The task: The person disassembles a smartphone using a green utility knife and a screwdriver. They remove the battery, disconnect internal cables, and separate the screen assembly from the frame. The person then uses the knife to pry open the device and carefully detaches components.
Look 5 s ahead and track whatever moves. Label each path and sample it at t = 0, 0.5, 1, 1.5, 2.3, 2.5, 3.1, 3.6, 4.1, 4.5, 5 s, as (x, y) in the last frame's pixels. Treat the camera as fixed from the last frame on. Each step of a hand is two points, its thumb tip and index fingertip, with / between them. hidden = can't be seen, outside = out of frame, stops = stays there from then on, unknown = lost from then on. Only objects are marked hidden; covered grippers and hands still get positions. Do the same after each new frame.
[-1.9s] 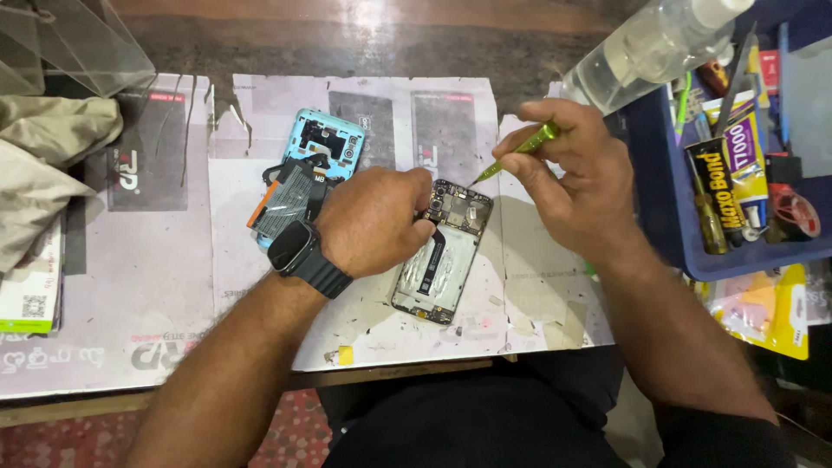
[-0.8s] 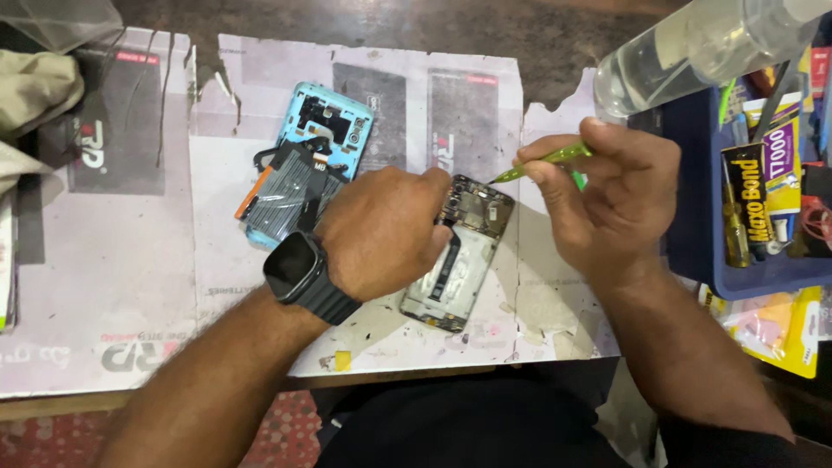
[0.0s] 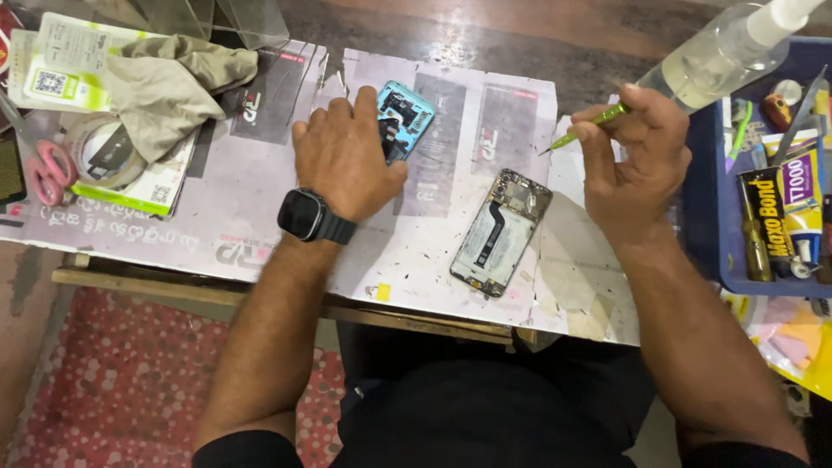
yellow-green precision screwdriver: (585, 127) (588, 134) (589, 163) (575, 170) (576, 179) (574, 181) (564, 185) (556, 182) (549, 185) (548, 184) hidden
opened smartphone frame with circuit board: (501, 233) (501, 233) (507, 243) (506, 251) (499, 262) (499, 261) (499, 261) (498, 260) (495, 260) (498, 261) (503, 245)
left hand: (397, 166)/(366, 103) (426, 170)/(406, 97) (498, 228)/(518, 179) (497, 233)/(509, 185) (493, 237)/(495, 198) (493, 235)/(497, 195) (492, 237)/(496, 195) (492, 237)/(494, 195) (490, 237)/(493, 195) (491, 238)/(495, 196) (499, 213)/(505, 177)
right hand: (580, 120)/(630, 97) (582, 129)/(630, 98) (580, 160)/(624, 132) (566, 177)/(612, 147) (578, 182)/(622, 151) (577, 186)/(618, 154) (559, 197)/(601, 163) (552, 194)/(588, 152) (540, 206)/(570, 152) (539, 199)/(562, 149) (538, 195)/(559, 177)

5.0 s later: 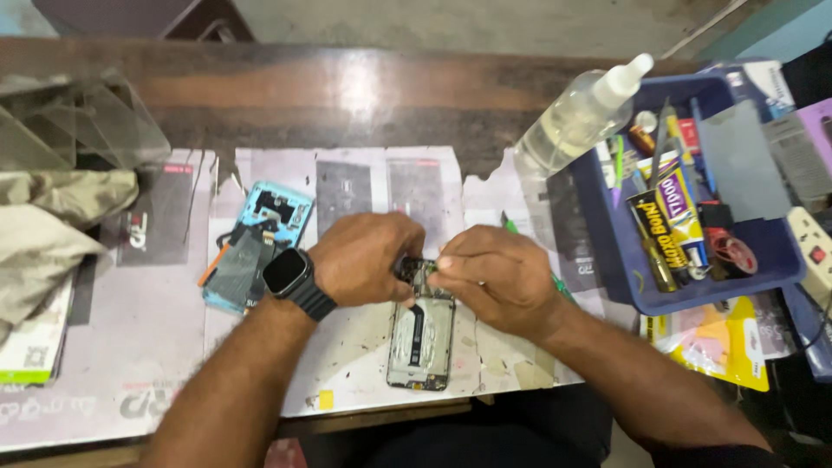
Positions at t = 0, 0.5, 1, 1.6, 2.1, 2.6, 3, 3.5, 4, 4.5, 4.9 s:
right hand: (434, 281)/(445, 265) (435, 261)/(437, 244) (442, 264)/(438, 250) (435, 267)/(433, 248) (444, 257)/(440, 237) (439, 261)/(441, 231) (448, 257)/(441, 239) (442, 267)/(436, 242) (445, 260)/(432, 248) (449, 266)/(443, 247) (447, 279)/(446, 253)

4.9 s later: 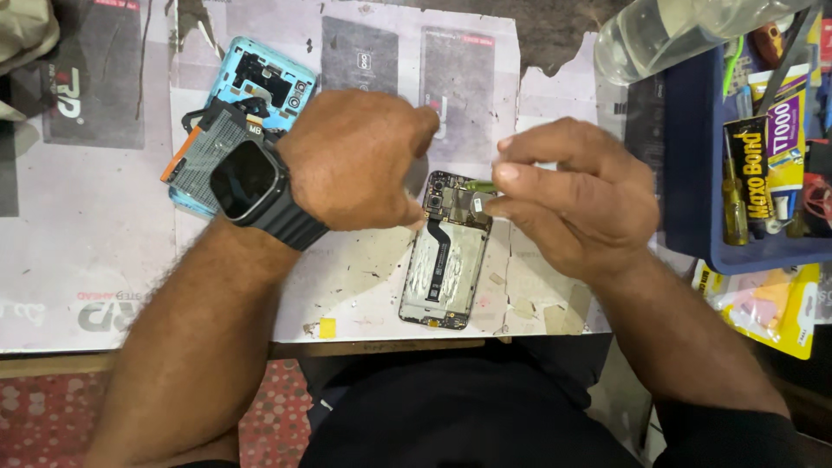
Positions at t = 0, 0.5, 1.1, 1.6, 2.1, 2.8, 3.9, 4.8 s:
yellow-green precision screwdriver: (486, 186) (475, 186) (475, 185) (470, 188) (474, 183) (485, 175) (519, 160) (520, 125)
opened smartphone frame with circuit board: (447, 251) (440, 252) (441, 252) (437, 254) (437, 254) (437, 254) (443, 260) (429, 262)
black flex cable marked SUB: (250, 135) (250, 135) (250, 135) (250, 135) (250, 135) (250, 135) (250, 135) (187, 163)
left hand: (418, 217)/(412, 147) (415, 219)/(412, 158) (412, 187)/(423, 151) unknown
right hand: (486, 201)/(497, 167) (481, 194)/(489, 168) (489, 187)/(494, 162) (478, 188)/(484, 167) (487, 188)/(495, 158) (495, 171)/(501, 143) (542, 156)/(572, 122) (540, 110)/(575, 76)

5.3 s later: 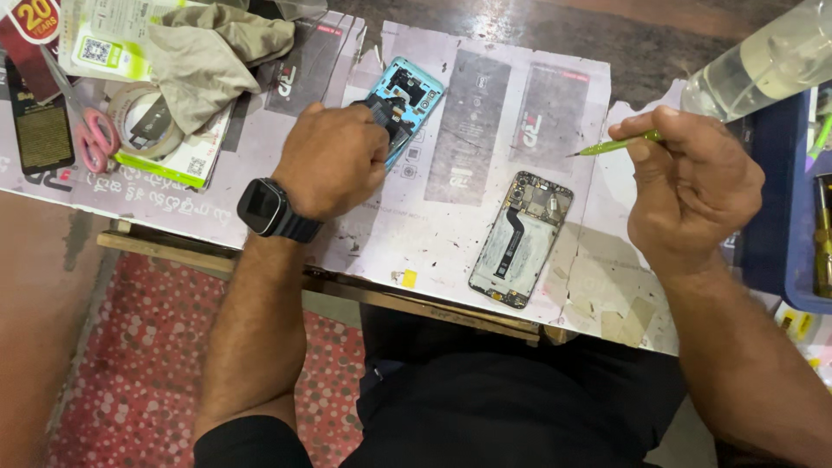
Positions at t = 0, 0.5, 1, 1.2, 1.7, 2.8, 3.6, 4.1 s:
yellow-green precision screwdriver: (616, 144) (623, 156) (623, 219) (653, 237) (664, 178) stops
green utility knife: hidden hidden (663, 196) (663, 196) (663, 196) (657, 275) (647, 240) (645, 251)
opened smartphone frame with circuit board: (520, 239) (520, 239) (524, 249) (540, 247) (536, 247) (542, 247) (538, 228) (537, 227)
black flex cable marked SUB: (386, 124) (390, 143) (393, 162) stops
left hand: (372, 159)/(371, 166) (468, 199)/(476, 179) (525, 221)/(544, 189) (522, 226)/(546, 187) (521, 225)/(540, 191) (519, 218)/(545, 179) (515, 228)/(525, 208) (516, 226)/(522, 212)
right hand: (636, 141)/(660, 113) (633, 147)/(669, 114) (624, 216)/(645, 189) (619, 239)/(664, 202) (612, 246)/(629, 224) (678, 283)/(653, 245) (612, 247)/(606, 219) (611, 256)/(602, 235)

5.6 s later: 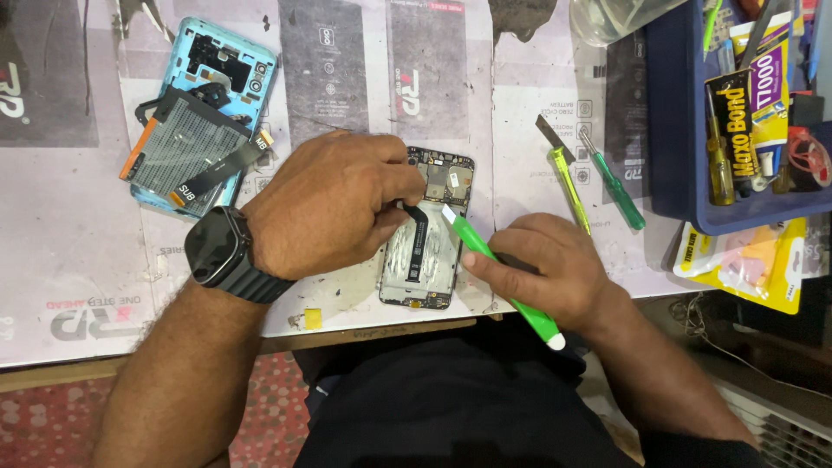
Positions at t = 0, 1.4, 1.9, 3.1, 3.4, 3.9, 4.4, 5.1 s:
green utility knife: (503, 277) (548, 247) (527, 272) (562, 216) (564, 213) (562, 198) (560, 199) (562, 189)
opened smartphone frame with circuit board: (426, 229) (423, 234) (421, 234) (430, 234) (427, 235) (423, 236) (418, 244) (419, 244)
left hand: (403, 218)/(411, 200) (416, 210)/(424, 150) (418, 211)/(424, 153) (414, 225)/(435, 148) (415, 226)/(432, 150) (423, 221)/(434, 152) (419, 221)/(433, 161) (420, 221)/(438, 162)
right hand: (479, 272)/(466, 255) (509, 244)/(502, 221) (504, 253)/(489, 247) (521, 211)/(534, 186) (522, 210)/(528, 185) (524, 198)/(521, 177) (526, 199)/(519, 180) (539, 187)/(524, 171)

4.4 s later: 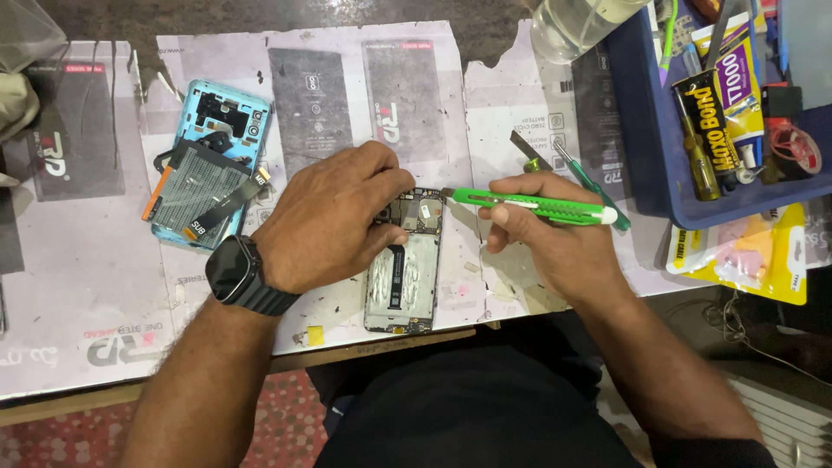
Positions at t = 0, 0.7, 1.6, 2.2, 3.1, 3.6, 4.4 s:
green utility knife: (530, 207) (533, 197) (486, 218) (464, 207) (459, 208) (477, 254) (449, 259)
opened smartphone frame with circuit board: (403, 261) (404, 261) (404, 258) (399, 258) (387, 260) stops
left hand: (402, 240)/(408, 184) (404, 240)/(413, 185) (406, 237)/(410, 187) (361, 177)/(365, 132) (350, 221)/(355, 181) (347, 229)/(362, 188) (349, 227)/(334, 193)
right hand: (499, 210)/(493, 193) (511, 198)/(498, 184) (439, 248)/(457, 194) (424, 239)/(435, 186) (415, 243)/(433, 185) (451, 257)/(432, 224) (426, 261)/(416, 233)

